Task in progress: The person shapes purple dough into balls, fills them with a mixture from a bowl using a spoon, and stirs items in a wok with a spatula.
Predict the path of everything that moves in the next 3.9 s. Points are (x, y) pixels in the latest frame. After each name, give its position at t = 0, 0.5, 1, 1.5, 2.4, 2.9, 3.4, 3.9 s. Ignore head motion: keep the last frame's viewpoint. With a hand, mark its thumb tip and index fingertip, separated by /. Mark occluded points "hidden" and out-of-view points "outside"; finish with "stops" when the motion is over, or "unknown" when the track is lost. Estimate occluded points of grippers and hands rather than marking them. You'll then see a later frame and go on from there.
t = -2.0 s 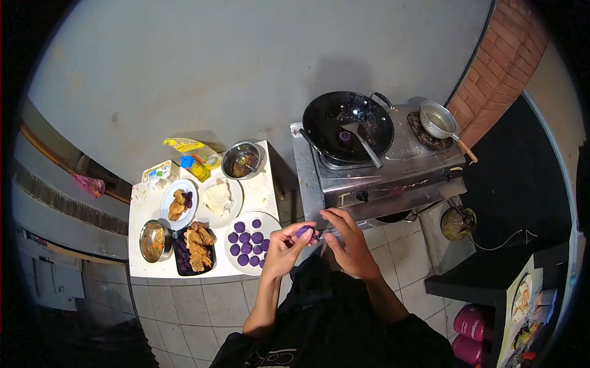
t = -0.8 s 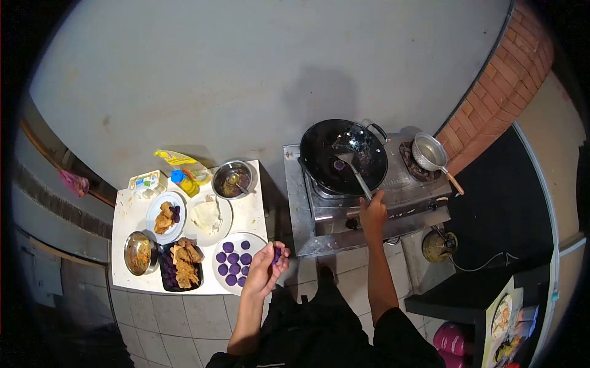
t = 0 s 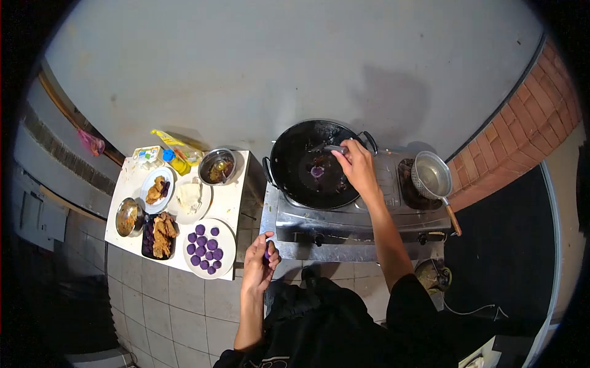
metal slotted spatula: (332, 149) (337, 146) (342, 163) (339, 165) (350, 161) (339, 165) (318, 152) (309, 156)
purple dough ball: (267, 255) (267, 249) (258, 256) (250, 262) (256, 265) (256, 263) (255, 261) (260, 262)
small purple dough ball: (317, 171) (317, 171) (311, 171) (307, 170) (309, 170) (306, 169) (292, 165) hidden
left hand: (260, 236)/(272, 235) (254, 239)/(270, 240) (242, 240)/(249, 261) (241, 242)/(248, 260) (247, 245)/(257, 247) (238, 246)/(254, 252) (242, 247)/(254, 237) (250, 249)/(258, 239)
right hand: (335, 153)/(342, 146) (338, 136)/(346, 137) (356, 146)/(360, 159) (353, 152)/(353, 162) (359, 150)/(362, 160) (347, 153)/(348, 164) (322, 138)/(327, 149) (312, 148)/(317, 151)

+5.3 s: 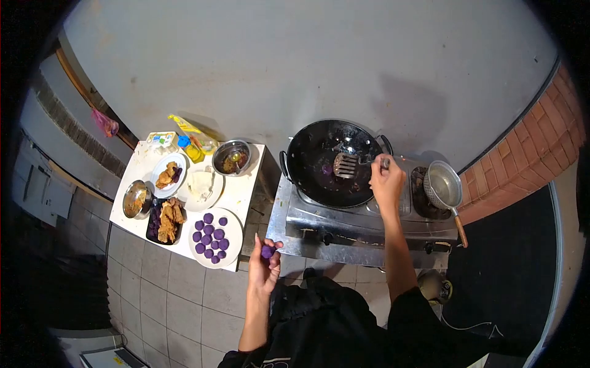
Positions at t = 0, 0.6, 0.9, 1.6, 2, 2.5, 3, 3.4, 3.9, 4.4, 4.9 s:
metal slotted spatula: (363, 165) (359, 192) (361, 196) stops
purple dough ball: (267, 251) (264, 252) (275, 248) (290, 231) (283, 233) (272, 240) (260, 247) (236, 248) (210, 238) (234, 244) (213, 247)
left hand: (254, 237)/(270, 245) (257, 232)/(264, 246) (263, 225)/(274, 227) (279, 210)/(295, 198) (269, 213)/(288, 200) (251, 232)/(282, 212) (243, 232)/(268, 215) (222, 234)/(241, 218) (196, 227)/(212, 212) (225, 236)/(239, 221) (206, 242)/(217, 228)
right hand: (378, 160)/(377, 162) (371, 216)/(366, 206) (372, 219)/(372, 205) (317, 255)/(323, 228) (287, 267)/(289, 234) (278, 273)/(276, 240) (268, 269)/(262, 237) (239, 267)/(236, 239) (219, 260)/(211, 233) (232, 253)/(232, 236) (216, 254)/(208, 237)

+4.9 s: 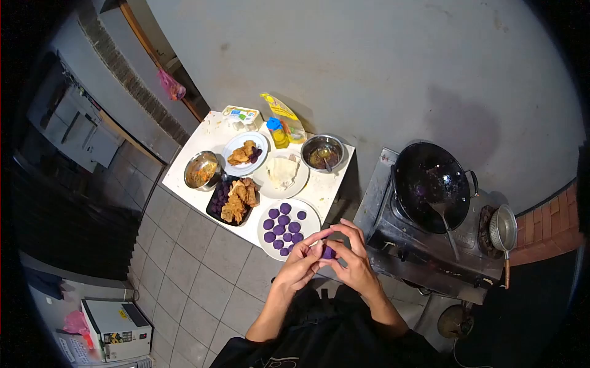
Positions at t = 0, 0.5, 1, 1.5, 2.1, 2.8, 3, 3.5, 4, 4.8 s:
purple dough ball: (327, 252) (351, 253) (350, 247) (373, 257) (381, 264) (373, 268) (369, 268) (372, 272) (373, 277) (391, 283)
left hand: (323, 246)/(332, 232) (346, 252)/(351, 234) (352, 250)/(350, 219) (370, 252)/(369, 223) (389, 267)/(387, 226) (381, 270)/(369, 223) (378, 274)/(366, 223) (380, 280)/(370, 223) (383, 287)/(376, 228) (400, 291)/(387, 236)
right hand: (328, 259)/(328, 242) (351, 260)/(349, 243) (348, 256)/(349, 238) (363, 261)/(364, 245) (373, 261)/(375, 254) (364, 272)/(368, 263) (357, 269)/(357, 259) (357, 272)/(358, 260) (361, 278)/(363, 268) (381, 281)/(381, 273)

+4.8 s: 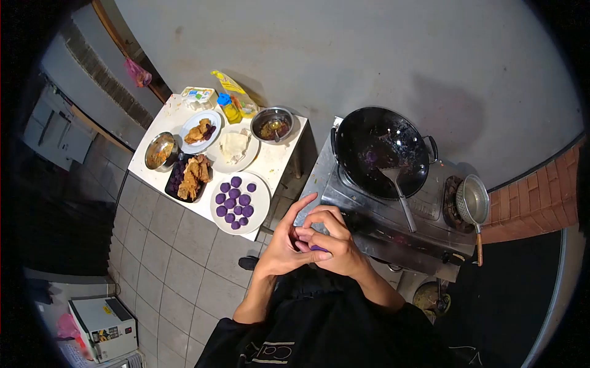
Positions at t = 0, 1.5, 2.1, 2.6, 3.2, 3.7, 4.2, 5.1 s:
purple dough ball: (318, 249) (342, 253) (343, 255) (347, 255) (343, 257) (346, 258) (346, 262) (339, 259)
left hand: (328, 259)/(312, 197) (354, 265)/(341, 200) (355, 265)/(340, 197) (359, 265)/(342, 198) (355, 268)/(336, 200) (357, 272)/(338, 200) (358, 271)/(337, 202) (348, 273)/(334, 204)
right hand: (308, 248)/(304, 237) (329, 259)/(327, 245) (331, 256)/(326, 241) (331, 253)/(331, 241) (331, 255)/(329, 242) (336, 260)/(337, 246) (336, 263)/(336, 250) (327, 260)/(327, 246)

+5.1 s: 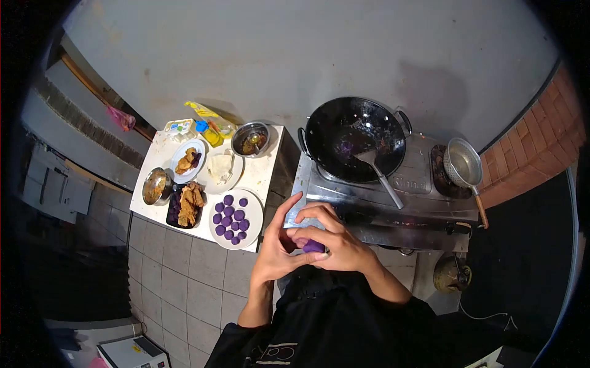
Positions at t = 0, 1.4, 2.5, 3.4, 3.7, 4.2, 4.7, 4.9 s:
purple dough ball: (313, 247) (199, 219) (181, 221) (204, 229) (203, 231) (204, 226) (210, 232) (210, 234)
left hand: (325, 259)/(299, 196) (201, 218)/(205, 216) (179, 223)/(178, 213) (200, 234)/(201, 220) (202, 237)/(203, 220) (199, 228)/(202, 219) (205, 230)/(208, 223) (207, 232)/(208, 223)
right hand: (304, 250)/(298, 236) (217, 227)/(218, 218) (182, 228)/(183, 217) (210, 233)/(212, 230) (205, 232)/(208, 233) (208, 229)/(211, 229) (211, 235)/(214, 232) (210, 238)/(212, 234)

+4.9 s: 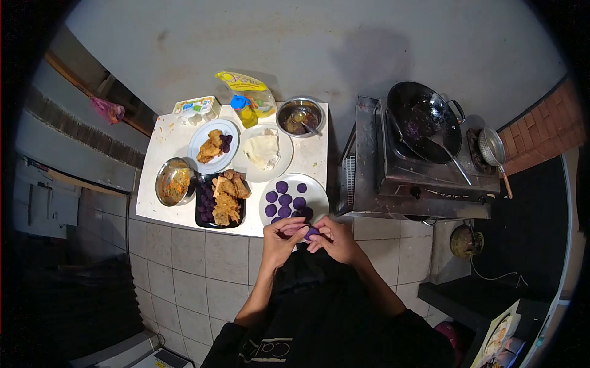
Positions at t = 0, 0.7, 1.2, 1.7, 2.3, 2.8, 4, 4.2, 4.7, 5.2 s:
purple dough ball: (312, 233) (310, 234) (324, 234) (336, 224) (337, 220) (329, 216) (329, 220) (333, 223) (332, 237) (360, 272)
left hand: (308, 231)/(304, 219) (314, 240)/(309, 225) (321, 232)/(318, 223) (332, 221)/(330, 217) (336, 224)/(327, 217) (340, 221)/(323, 204) (344, 223)/(334, 195) (345, 223)/(343, 201) (343, 246)/(356, 233) (365, 284)/(370, 275)
right hand: (313, 237)/(315, 231) (317, 235)/(318, 237) (327, 231)/(327, 231) (338, 225)/(339, 224) (342, 217)/(342, 219) (330, 212)/(330, 211) (330, 221)/(327, 219) (335, 223)/(330, 220) (338, 236)/(331, 228) (362, 272)/(362, 267)

